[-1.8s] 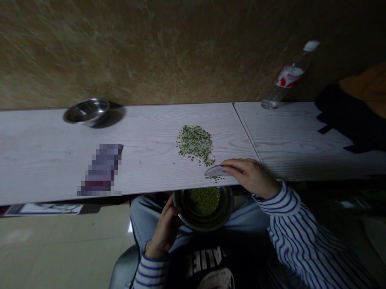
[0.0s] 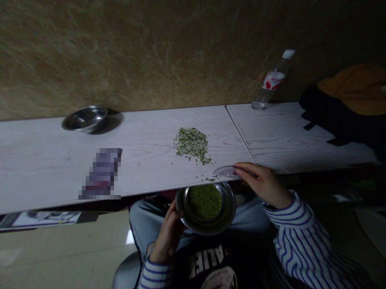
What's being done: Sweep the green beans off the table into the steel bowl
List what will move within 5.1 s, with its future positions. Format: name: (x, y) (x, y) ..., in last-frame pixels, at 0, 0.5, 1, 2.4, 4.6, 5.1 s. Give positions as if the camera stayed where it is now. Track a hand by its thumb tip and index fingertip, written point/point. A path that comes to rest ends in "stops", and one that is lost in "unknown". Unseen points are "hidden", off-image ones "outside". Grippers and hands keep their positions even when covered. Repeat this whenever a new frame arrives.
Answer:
clear plastic protractor: (226, 172) (229, 172) (230, 168) (220, 171) (200, 152) (197, 144)
left hand: (184, 210)/(185, 193) (185, 210)/(186, 193) (185, 210)/(186, 193) (184, 210)/(185, 192) (179, 206)/(181, 191) (179, 201)/(180, 187)
right hand: (237, 170)/(231, 168) (240, 172)/(233, 168) (240, 170)/(235, 163) (228, 172)/(223, 168) (201, 147)/(195, 148) (199, 136)/(193, 136)

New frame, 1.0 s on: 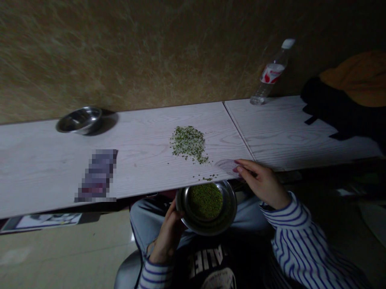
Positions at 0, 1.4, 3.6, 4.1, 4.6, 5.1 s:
clear plastic protractor: (227, 167) (217, 170) (197, 151) (193, 142) (203, 124) (195, 123)
left hand: (183, 210)/(184, 192) (181, 211)/(183, 192) (177, 206)/(180, 190) (177, 201)/(178, 187) stops
right hand: (238, 168)/(232, 162) (225, 171)/(220, 167) (198, 146)/(192, 147) (196, 135)/(190, 135) (207, 120)/(204, 118) (197, 118)/(195, 117)

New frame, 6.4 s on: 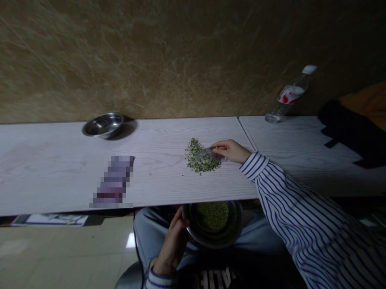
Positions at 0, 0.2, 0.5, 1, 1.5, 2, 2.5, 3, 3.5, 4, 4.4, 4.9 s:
clear plastic protractor: (210, 153) (210, 153) (210, 159) (239, 155) (234, 164) (238, 174) (234, 175) (232, 178) (229, 176) (224, 175) (221, 175) (214, 174)
right hand: (213, 151)/(208, 150) (215, 149)/(210, 148) (215, 156)/(209, 154) (242, 150)/(239, 149) (237, 161)/(234, 159) (242, 170)/(239, 167) (241, 172)/(236, 169) (240, 176)/(234, 173) (235, 175)/(230, 172) (230, 173)/(224, 169) (228, 173)/(222, 169) (222, 171)/(215, 168)

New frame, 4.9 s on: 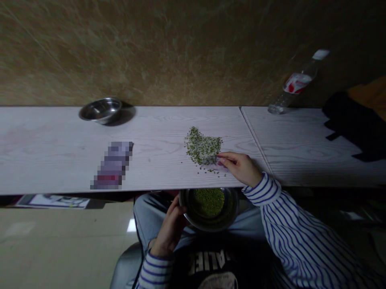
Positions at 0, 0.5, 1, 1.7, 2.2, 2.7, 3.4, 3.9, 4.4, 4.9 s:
steel bowl with green beans: (209, 209) (207, 209) (207, 208) (213, 208) (207, 210) (207, 209) (201, 208) stops
clear plastic protractor: (213, 162) (209, 165) (208, 169) (214, 173) (207, 173) (214, 172) (212, 161) (211, 161) (211, 166) (209, 163)
left hand: (187, 207)/(188, 191) (185, 207)/(186, 191) (185, 206)/(186, 191) (190, 207)/(191, 190) (185, 209)/(186, 192) (185, 208)/(187, 191) (179, 207)/(180, 191) stops
right hand: (221, 159)/(215, 156) (217, 160)/(210, 157) (214, 162)/(207, 160) (224, 170)/(219, 166) (215, 170)/(208, 166) (220, 170)/(214, 166) (218, 160)/(213, 156) (217, 161)/(211, 157) (218, 164)/(214, 159) (216, 162)/(211, 157)

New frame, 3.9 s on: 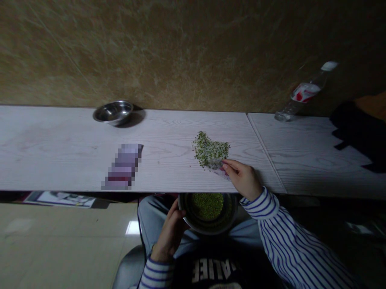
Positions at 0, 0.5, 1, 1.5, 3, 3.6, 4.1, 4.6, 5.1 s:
steel bowl with green beans: (208, 213) (208, 212) (207, 213) (204, 212) (202, 211) (200, 210) stops
clear plastic protractor: (220, 166) (220, 171) (218, 168) (221, 167) (209, 173) (218, 165) (211, 162) (208, 164) (207, 171)
left hand: (186, 210)/(187, 194) (186, 210)/(186, 194) (185, 210)/(186, 193) (183, 210)/(184, 194) (181, 210)/(182, 193) (178, 209)/(179, 192) stops
right hand: (225, 166)/(219, 162) (227, 169)/(222, 164) (225, 167)/(219, 162) (227, 165)/(221, 160) (220, 171)/(215, 167) (225, 164)/(220, 159) (218, 163)/(213, 158) (215, 164)/(209, 159) (216, 169)/(211, 164)

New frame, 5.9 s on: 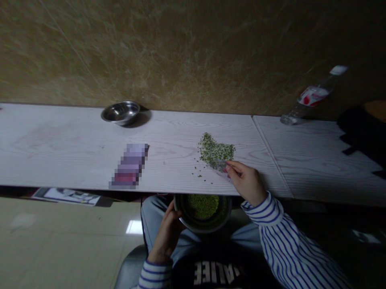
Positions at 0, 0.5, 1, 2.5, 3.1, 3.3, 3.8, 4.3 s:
steel bowl with green beans: (203, 212) (203, 212) (202, 212) (196, 211) (195, 212) (195, 211) (199, 212) (204, 212)
clear plastic protractor: (220, 168) (217, 169) (213, 170) (200, 159) (179, 151) (181, 157) (188, 173) (196, 181)
left hand: (181, 210)/(182, 194) (181, 211)/(182, 194) (181, 211)/(182, 194) (174, 211)/(174, 195) (172, 213)/(174, 195) (173, 213)/(174, 195) (177, 212)/(178, 194) (182, 211)/(184, 195)
right hand: (228, 167)/(223, 162) (225, 168)/(220, 163) (222, 169)/(216, 163) (206, 159)/(202, 154) (182, 147)/(178, 146) (184, 151)/(178, 152) (189, 165)/(184, 167) (198, 173)/(192, 176)

